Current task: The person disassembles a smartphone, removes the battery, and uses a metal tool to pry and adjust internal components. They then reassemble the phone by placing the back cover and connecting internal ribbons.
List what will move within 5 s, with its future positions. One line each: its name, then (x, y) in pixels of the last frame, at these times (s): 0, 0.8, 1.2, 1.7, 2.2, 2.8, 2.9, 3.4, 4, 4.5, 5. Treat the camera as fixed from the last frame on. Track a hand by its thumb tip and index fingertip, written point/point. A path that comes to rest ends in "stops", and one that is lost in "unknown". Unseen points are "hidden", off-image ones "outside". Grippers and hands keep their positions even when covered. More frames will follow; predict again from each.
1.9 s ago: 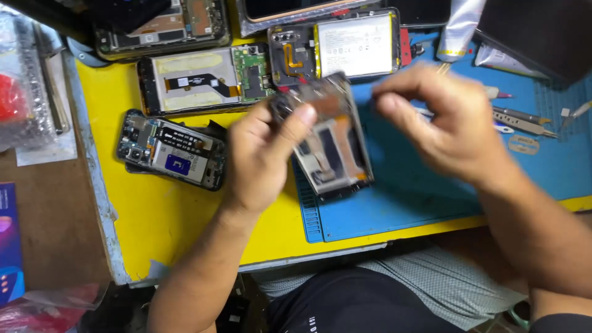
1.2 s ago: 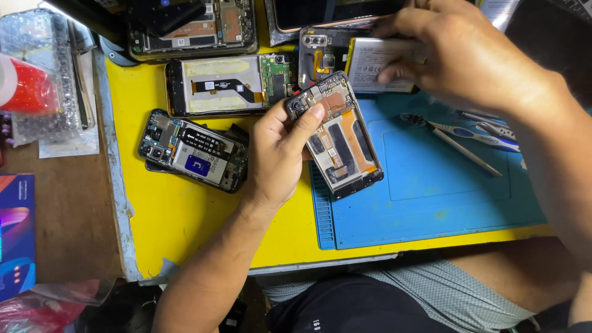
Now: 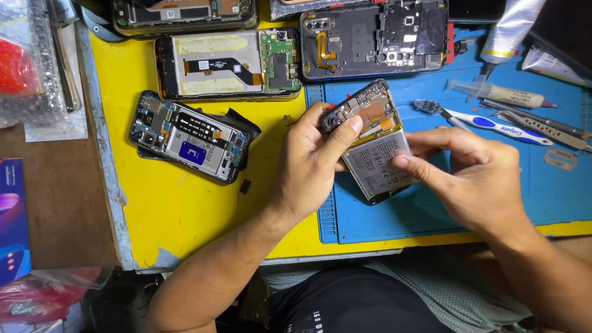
opened smartphone with copper-shielded board: (368, 136) (380, 162) (389, 166) (420, 169) (435, 185) (431, 180) (428, 174) (428, 175) (412, 164) (400, 146) (412, 139)
silver phone battery with yellow edges: (381, 164) (384, 184) (381, 194) (410, 191) (414, 194) (420, 198) (420, 198) (419, 197) (412, 187) (404, 161) (415, 162)
left hand: (355, 121)/(356, 125) (373, 142)/(366, 151) (390, 172)/(394, 146) (409, 182)/(405, 174) (415, 198)/(417, 181) (418, 200)/(415, 186) (414, 193)/(414, 179) (403, 191)/(407, 180) (397, 174)/(401, 173) (385, 155)/(391, 147) (396, 183)/(399, 166)
right hand: (398, 163)/(404, 141) (398, 175)/(406, 145) (404, 186)/(426, 165) (423, 192)/(430, 162) (430, 197)/(440, 180) (434, 193)/(441, 181) (435, 183)/(439, 173) (440, 171)/(443, 155) (434, 163)/(422, 136) (420, 162)/(415, 144) (432, 165)/(427, 141)

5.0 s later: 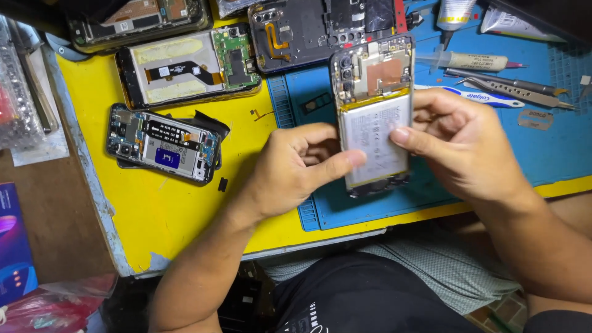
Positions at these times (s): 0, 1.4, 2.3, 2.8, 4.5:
opened smartphone with copper-shielded board: (373, 117) (348, 124) (210, 55) (363, 176) (253, 72)
silver phone battery with yellow edges: (376, 139) (354, 146) (233, 82) (359, 190) (266, 97)
flux syringe with pink tip: (468, 62) (468, 62) (464, 61) (461, 50) (461, 50)
left hand: (358, 162)/(364, 144) (344, 144)/(349, 123) (211, 89)/(205, 60) (359, 178)/(368, 167) (239, 94)/(251, 96)
right hand: (396, 140)/(390, 117) outside (513, 79)/(517, 58) (503, 86)/(519, 102) (479, 91)/(491, 92)

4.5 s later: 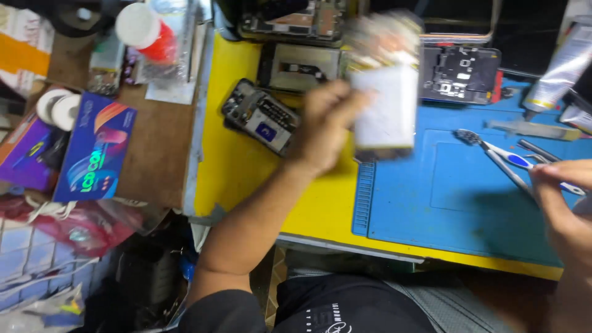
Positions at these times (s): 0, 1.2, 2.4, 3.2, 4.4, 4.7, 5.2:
opened smartphone with copper-shielded board: (384, 88) (419, 132) (403, 134) (437, 162) (462, 168) (462, 174) (458, 160)
silver phone battery with yellow edges: (385, 109) (419, 147) (402, 147) (435, 177) (454, 184) (454, 187) (451, 176)
long flat metal pry tool: hidden hidden hidden hidden (558, 204) outside outside
left hand: (368, 100)/(371, 105) (415, 132)/(422, 125) (401, 132)/(402, 123) (433, 164)/(438, 158) (453, 176)/(460, 172) (456, 178)/(458, 176) (449, 168)/(441, 172)
right hand: (540, 173)/(551, 176) outside outside outside (515, 197)/(514, 188) (578, 177)/outside (574, 203)/(566, 185)

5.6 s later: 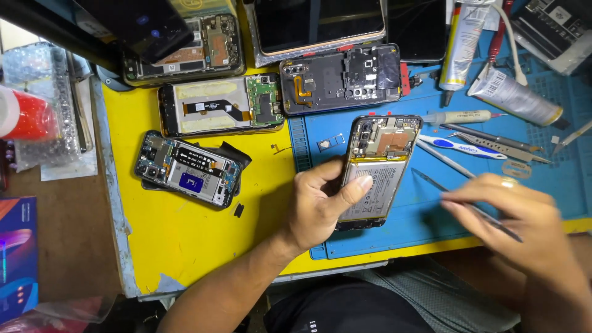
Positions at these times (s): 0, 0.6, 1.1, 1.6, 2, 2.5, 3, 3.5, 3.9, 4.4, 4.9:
opened smartphone with copper-shielded board: (376, 172) (394, 179) (395, 180) (397, 182) (398, 183) (398, 183) (397, 184) (396, 185) (390, 186) stops
silver phone battery with yellow edges: (372, 191) (387, 201) (384, 211) hidden hidden hidden hidden (384, 221) (380, 222) (382, 221) (384, 222)
long flat metal pry tool: (470, 206) (484, 248) (454, 245) (453, 253) (452, 254) (453, 252) (457, 253) (466, 253) (459, 245) (465, 248) (484, 263)
left hand: (367, 181)/(375, 166) (380, 198)/(360, 209) (387, 206)/(369, 212) (387, 208)/(379, 208) (387, 209)/(381, 208) (388, 208)/(378, 212) (391, 211)/(380, 212) (386, 210)/(375, 216) (384, 211)/(368, 217) (384, 210)/(365, 217) (387, 210)/(376, 213)
right hand: (448, 207)/(443, 200) (439, 240)/(424, 212) (429, 243)/(411, 214) (438, 250)/(411, 224) (441, 251)/(412, 225) (439, 250)/(412, 223) (429, 241)/(411, 219) (417, 234)/(412, 217) (414, 236)/(406, 215) (405, 224)/(408, 216) (414, 230)/(411, 219)

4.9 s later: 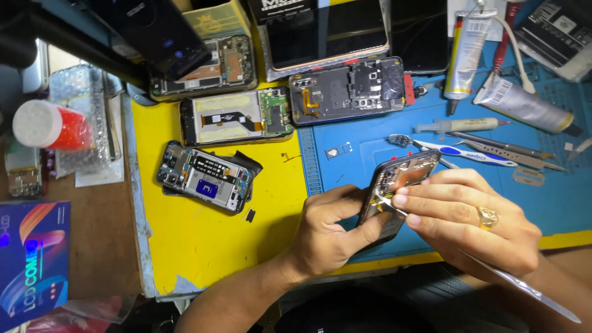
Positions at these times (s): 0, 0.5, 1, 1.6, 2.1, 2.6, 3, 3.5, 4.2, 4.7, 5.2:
opened smartphone with copper-shielded board: (393, 192) (395, 192) (395, 191) (395, 193) (395, 193) (395, 194) (384, 216) (314, 276) (276, 315) (304, 264) (326, 239)
long flat metal pry tool: (479, 263) (484, 264) (484, 263) (483, 265) (483, 268) (480, 270) (469, 316) outside outside outside outside
left hand: (388, 214)/(377, 217) (391, 215)/(375, 219) (391, 215)/(379, 217) (391, 215)/(375, 221) (392, 217)/(375, 222) (391, 219)/(376, 224) (375, 246)/(377, 219) (301, 305)/(293, 277) outside/(260, 313) (295, 300)/(298, 281) (322, 277)/(322, 257)
right hand: (412, 231)/(409, 220) (414, 231)/(408, 221) (415, 232)/(409, 222) (414, 232)/(409, 223) (414, 233)/(408, 225) (415, 236)/(409, 228) (402, 277)/(397, 263) outside outside outside (343, 323)/(324, 304)

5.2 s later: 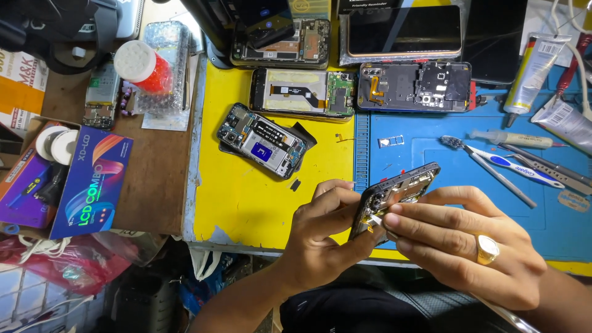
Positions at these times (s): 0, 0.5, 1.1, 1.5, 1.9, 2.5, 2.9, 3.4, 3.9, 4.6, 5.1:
opened smartphone with copper-shielded board: (390, 200) (388, 199) (387, 200) (385, 201) (381, 203) (372, 209) (361, 213) (365, 219) (372, 218) (363, 220) (353, 223)
long flat metal pry tool: (476, 296) (387, 237) (385, 238) (383, 238) (378, 243) (365, 253) (352, 259) (361, 266) (369, 264) (356, 269) (343, 276)
left hand: (381, 232)/(382, 216) (377, 225)/(381, 210) (375, 227)/(378, 212) (371, 226)/(374, 211) (365, 228)/(369, 214) (357, 234)/(361, 218) (345, 237)/(350, 217) (355, 241)/(358, 222) (360, 241)/(364, 222) (350, 244)/(353, 223) (340, 249)/(344, 229)
right hand: (405, 267)/(393, 243) (416, 277)/(391, 248) (414, 279)/(389, 250) (416, 283)/(388, 252) (397, 286)/(383, 262) (378, 291)/(371, 274) (367, 299)/(359, 278) (382, 305)/(368, 281) (392, 289)/(380, 274) (380, 305)/(367, 282) (369, 309)/(356, 288)

